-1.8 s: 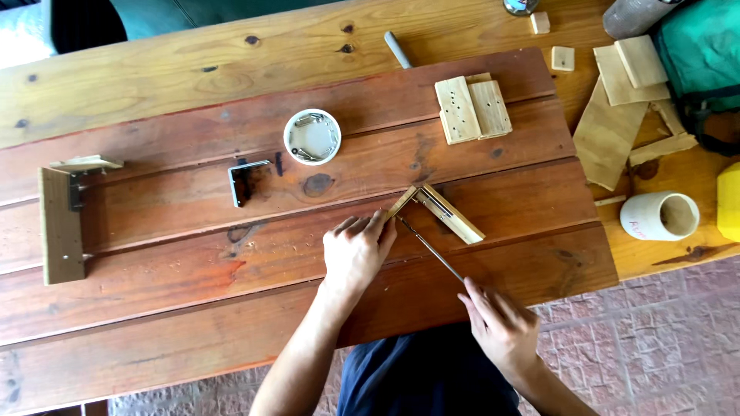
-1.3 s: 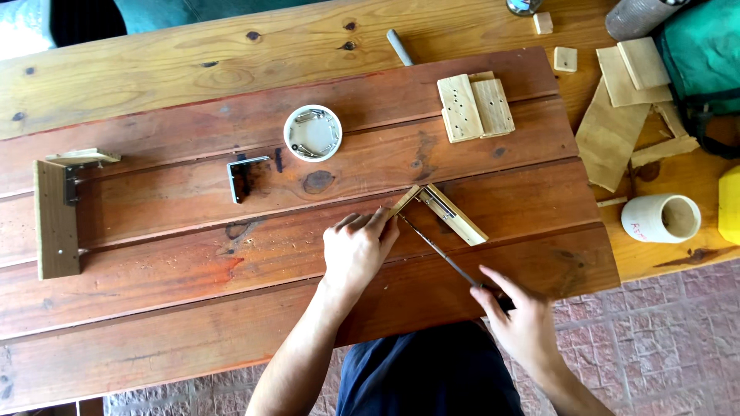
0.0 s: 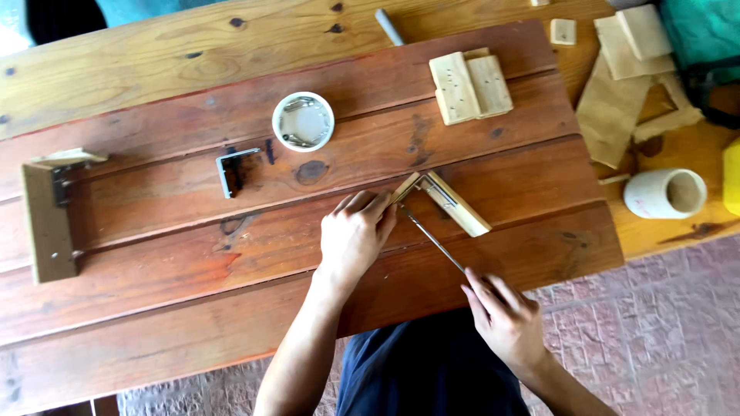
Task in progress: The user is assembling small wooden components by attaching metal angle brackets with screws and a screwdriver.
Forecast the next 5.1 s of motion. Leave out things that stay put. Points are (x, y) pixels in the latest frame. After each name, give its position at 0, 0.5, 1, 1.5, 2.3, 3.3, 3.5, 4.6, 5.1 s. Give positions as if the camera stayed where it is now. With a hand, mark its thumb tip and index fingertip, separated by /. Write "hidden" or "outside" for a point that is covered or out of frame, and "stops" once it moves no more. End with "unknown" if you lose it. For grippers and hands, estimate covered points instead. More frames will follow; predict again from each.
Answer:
long screwdriver with black and green handle: (453, 261) (457, 271) (450, 275) (457, 272) (457, 267) (452, 270) (453, 271) (553, 172) (554, 173)
L-shaped wooden assembly with metal bracket: (429, 184) (429, 186) (431, 185) (430, 183) (431, 183) (430, 185) (431, 185) (453, 184) (440, 187)
left hand: (389, 205)/(388, 203) (389, 205)/(388, 204) (392, 207)/(390, 204) (388, 204)/(384, 211) (391, 203)/(388, 202) (387, 203)/(386, 204) (389, 203)/(386, 204) (407, 211)/(395, 196) (400, 223)/(396, 216)
right hand: (464, 288)/(466, 274) (480, 293)/(462, 279) (460, 299)/(463, 285) (473, 297)/(472, 280) (479, 294)/(468, 273) (477, 290)/(457, 273) (469, 295)/(461, 275) (553, 189)/(571, 167) (447, 194)/(444, 182)

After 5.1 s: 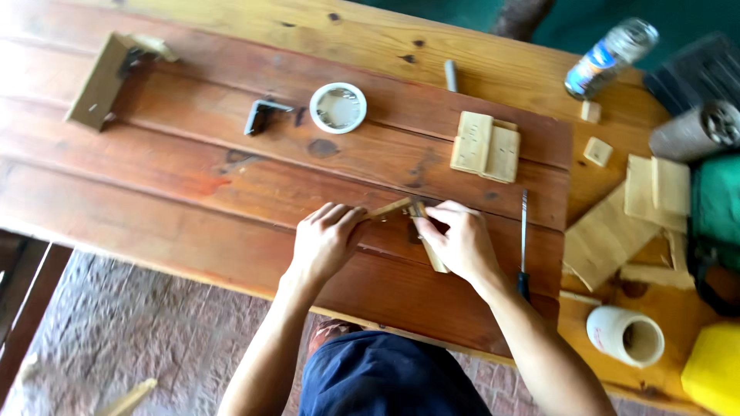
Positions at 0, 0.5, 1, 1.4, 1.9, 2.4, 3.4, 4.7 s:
L-shaped wooden assembly with metal bracket: (414, 210) (347, 205) (197, 181) (164, 168) (155, 136) (153, 129) (121, 190) (99, 169)
left hand: (366, 221)/(365, 214) (299, 225)/(298, 216) (97, 209)/(107, 187) (17, 181)/(90, 159) (137, 170)/(152, 154) (107, 149)/(126, 135) (33, 141)/(58, 125) (66, 162)/(21, 113)
right hand: (418, 220)/(422, 210) (360, 214)/(368, 207) (227, 181)/(235, 177) (184, 173)/(199, 162) (161, 150)/(171, 130) (157, 151)/(175, 126) (147, 218)/(125, 167) (172, 164)/(151, 135)

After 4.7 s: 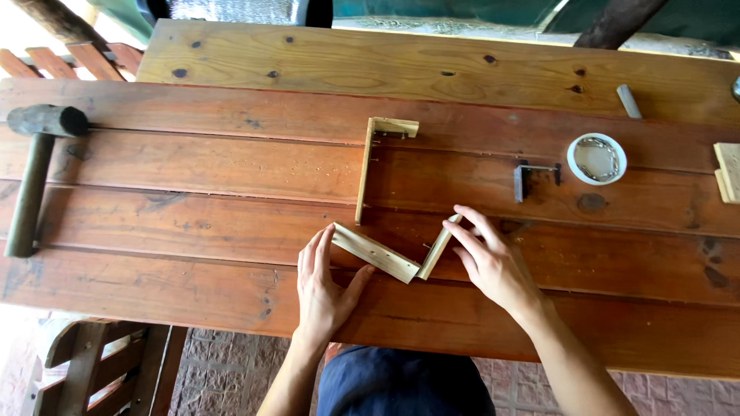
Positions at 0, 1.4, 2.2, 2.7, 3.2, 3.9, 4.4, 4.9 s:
L-shaped wooden assembly with metal bracket: (405, 268) (482, 236) (482, 143) (481, 137) (468, 135) (474, 133) (469, 156) (470, 149)
left hand: (373, 267)/(331, 225) (427, 310)/(411, 276) (347, 141)/(344, 141) (349, 147)/(352, 138) (373, 153)/(359, 119) (377, 117)/(369, 89) (442, 152)/(443, 135) (450, 149)/(449, 130)
right hand: (459, 248)/(444, 223) (485, 257)/(484, 244) (505, 145)/(484, 139) (497, 140)/(479, 135) (486, 143)/(464, 115) (467, 138)/(475, 119) (470, 140)/(473, 135) (472, 127)/(474, 127)

